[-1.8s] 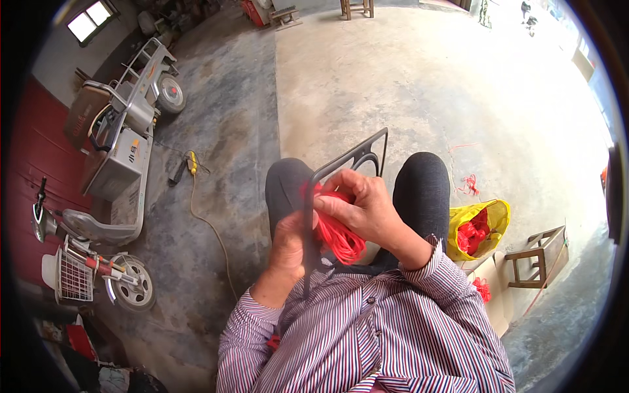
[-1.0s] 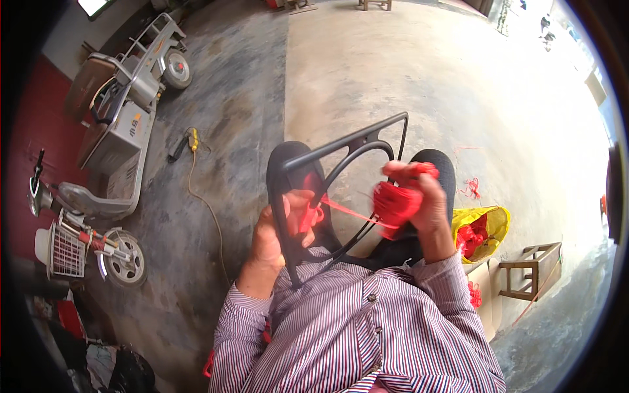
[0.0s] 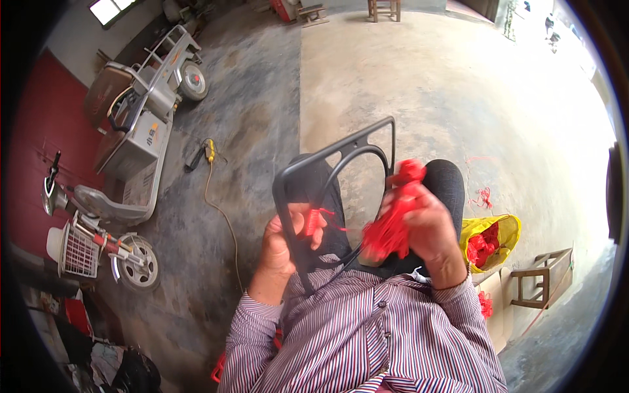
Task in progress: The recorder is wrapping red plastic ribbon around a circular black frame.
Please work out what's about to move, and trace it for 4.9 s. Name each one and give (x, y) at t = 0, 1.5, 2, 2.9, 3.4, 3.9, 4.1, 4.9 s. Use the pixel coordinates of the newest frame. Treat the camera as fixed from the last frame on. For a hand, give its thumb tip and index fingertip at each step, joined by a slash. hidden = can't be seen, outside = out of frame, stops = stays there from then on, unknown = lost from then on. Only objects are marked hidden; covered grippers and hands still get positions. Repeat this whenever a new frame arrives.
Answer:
black plastic frame with circular opening: (339, 201) (317, 202) (339, 200) (361, 204) (320, 197) (352, 194) (353, 192) (336, 198)
bundle of red plastic ribbon: (393, 214) (489, 241) (373, 224) (394, 202) (461, 242) (347, 234) (345, 217) (470, 224)
left hand: (297, 215)/(312, 209) (280, 215)/(280, 194) (293, 211)/(315, 209) (294, 216)/(325, 214) (290, 219)/(286, 197) (308, 211)/(328, 202) (315, 214)/(329, 205) (292, 214)/(306, 206)
right hand: (409, 209)/(393, 178) (520, 207)/(504, 207) (385, 217)/(372, 195) (421, 189)/(398, 183) (492, 198)/(470, 209) (349, 222)/(347, 196) (354, 210)/(349, 201) (498, 184)/(483, 198)

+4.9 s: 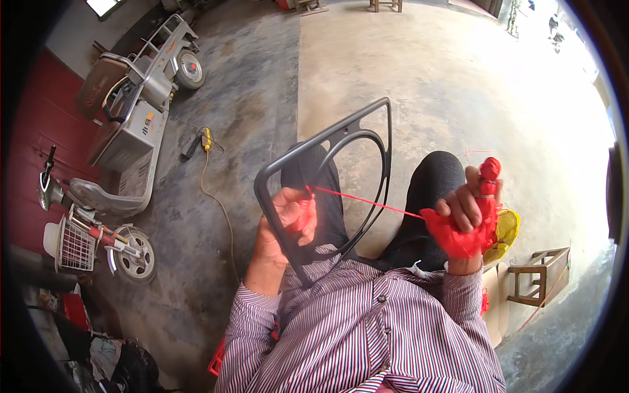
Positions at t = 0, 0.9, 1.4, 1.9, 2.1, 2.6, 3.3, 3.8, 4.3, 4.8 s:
black plastic frame with circular opening: (334, 189) (356, 185) (373, 194) (327, 188) (326, 188) (350, 181) (375, 199) (365, 195) (334, 192) (308, 193)
bundle of red plastic ribbon: (470, 218) (349, 205) (359, 203) (453, 235) (433, 207) (340, 210) (359, 184) (373, 183) (442, 212) (414, 216)
left hand: (289, 204)/(303, 196) (325, 206)/(339, 198) (309, 209)/(346, 212) (296, 208)/(293, 184) (289, 209)/(290, 189) (317, 205)/(332, 191) (324, 211)/(352, 205) (343, 206)/(346, 193) (298, 213)/(304, 187) (276, 211)/(273, 188)
right hand: (498, 179)/(484, 192) (348, 195)/(343, 179) (383, 183)/(370, 172) (493, 209)/(461, 206) (454, 170)/(435, 175) (355, 196)/(352, 182) (394, 195)/(376, 180) (404, 190)/(387, 175) (461, 177)/(450, 179) (430, 177)/(412, 184)

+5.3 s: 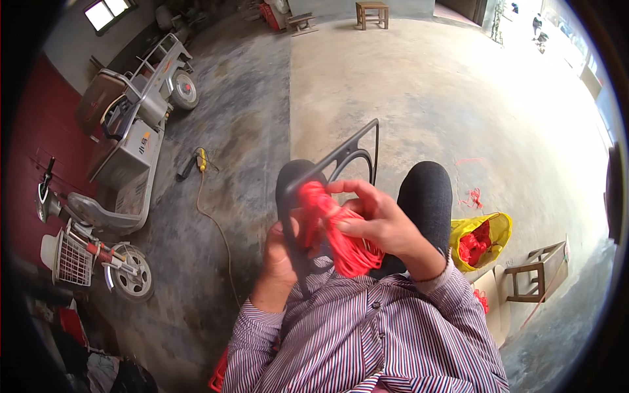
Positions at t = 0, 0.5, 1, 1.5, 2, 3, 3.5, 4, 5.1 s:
black plastic frame with circular opening: (331, 198) (362, 199) (319, 191) (303, 193) (322, 188) (322, 192) (305, 195) (349, 191) (314, 195)
bundle of red plastic ribbon: (339, 231) (342, 237) (383, 201) (392, 197) (320, 219) (411, 218) (426, 194) (338, 216) (486, 228)
left hand: (290, 218)/(314, 211) (311, 220)/(322, 205) (280, 213)/(296, 206) (279, 221)/(279, 206) (303, 216)/(311, 202) (302, 218)/(299, 206) (276, 215)/(285, 201) (302, 216)/(327, 204) (284, 216)/(290, 200)
right hand: (339, 226)/(330, 198) (343, 202)/(320, 200) (400, 167)/(374, 166) (398, 158)/(386, 167) (318, 203)/(320, 199) (436, 182)/(401, 194) (440, 160)/(427, 167) (334, 201)/(334, 183) (516, 183)/(501, 195)

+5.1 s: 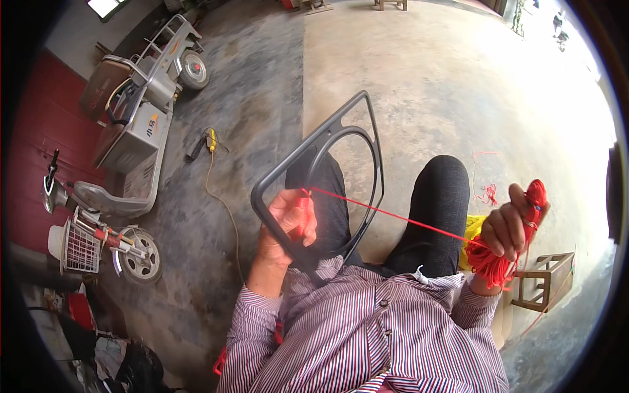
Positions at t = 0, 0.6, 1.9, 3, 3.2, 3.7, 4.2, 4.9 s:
black plastic frame with circular opening: (329, 189) (325, 189) (358, 194) (339, 188) (363, 187) (393, 202) (333, 188) (359, 186)
bundle of red plastic ribbon: (506, 241) (498, 244) (407, 197) (409, 203) (357, 232) (368, 230) (493, 235) (358, 225)
left hand: (296, 211)/(302, 193) (294, 210)/(289, 190) (283, 204)/(333, 208) (307, 210)/(314, 198) (311, 211)/(332, 198) (331, 218)/(357, 214) (303, 209)/(308, 186) (327, 217)/(341, 198)
right hand: (542, 197)/(526, 209) (530, 202)/(514, 215) (438, 185)/(410, 174) (421, 194)/(408, 175) (355, 219)/(357, 181) (385, 199)/(356, 186) (519, 190)/(500, 208) (356, 225)/(348, 197)

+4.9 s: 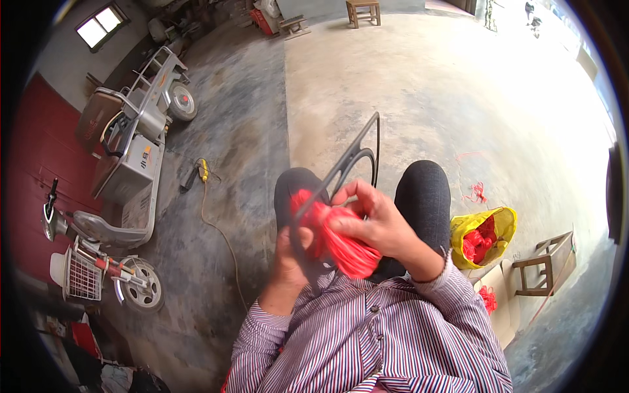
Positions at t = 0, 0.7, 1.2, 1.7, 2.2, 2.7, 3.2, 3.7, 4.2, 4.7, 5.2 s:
black plastic frame with circular opening: (334, 198) (343, 204) (310, 204) (339, 200) (365, 207) (315, 202) (321, 199) (375, 217) (336, 202) (315, 202) (338, 203)
bundle of red plastic ribbon: (337, 234) (353, 202) (435, 229) (332, 224) (341, 222) (442, 224) (349, 229) (345, 249) (413, 218) (382, 199) (330, 227)
left hand: (306, 229)/(319, 211) (282, 222)/(318, 220) (286, 230)/(283, 209) (312, 222)/(323, 203) (297, 235)/(330, 229) (296, 229)/(294, 203) (293, 224)/(304, 207) (328, 246)/(336, 226) (308, 233)/(315, 208) (293, 225)/(297, 208) (314, 230)/(319, 209)
right hand: (335, 234)/(326, 210) (382, 201)/(367, 189) (456, 190)/(435, 205) (335, 208)/(334, 187) (360, 190)/(340, 180) (460, 184)/(433, 197) (357, 224)/(345, 202) (352, 218)/(325, 208) (438, 190)/(418, 178) (393, 183)/(380, 171) (349, 210)/(342, 205)

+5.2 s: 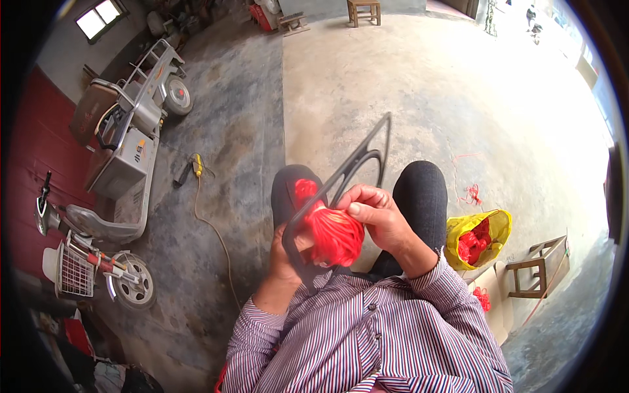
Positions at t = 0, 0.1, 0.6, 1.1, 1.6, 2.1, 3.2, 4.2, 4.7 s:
black plastic frame with circular opening: (337, 201) (353, 207) (343, 206) (334, 205) (318, 204) (313, 198) (301, 203) (355, 214) (342, 204)
bundle of red plastic ribbon: (329, 226) (339, 242) (361, 213) (378, 221) (416, 198) (313, 237) (462, 229) (332, 250) (364, 212)
left hand: (313, 229)/(318, 207) (308, 235)/(326, 218) (294, 229)/(323, 225) (322, 235)/(323, 213) (289, 237)/(290, 216) (271, 220)/(297, 204) (275, 230)/(279, 204) (298, 235)/(323, 223) (297, 232)/(323, 220)
right hand: (349, 209)/(341, 203) (357, 205)/(339, 198) (384, 191)/(364, 188) (418, 173)/(372, 183) (442, 156)/(420, 160) (306, 231)/(301, 201) (503, 195)/(471, 207) (351, 206)/(322, 200) (399, 186)/(370, 187)

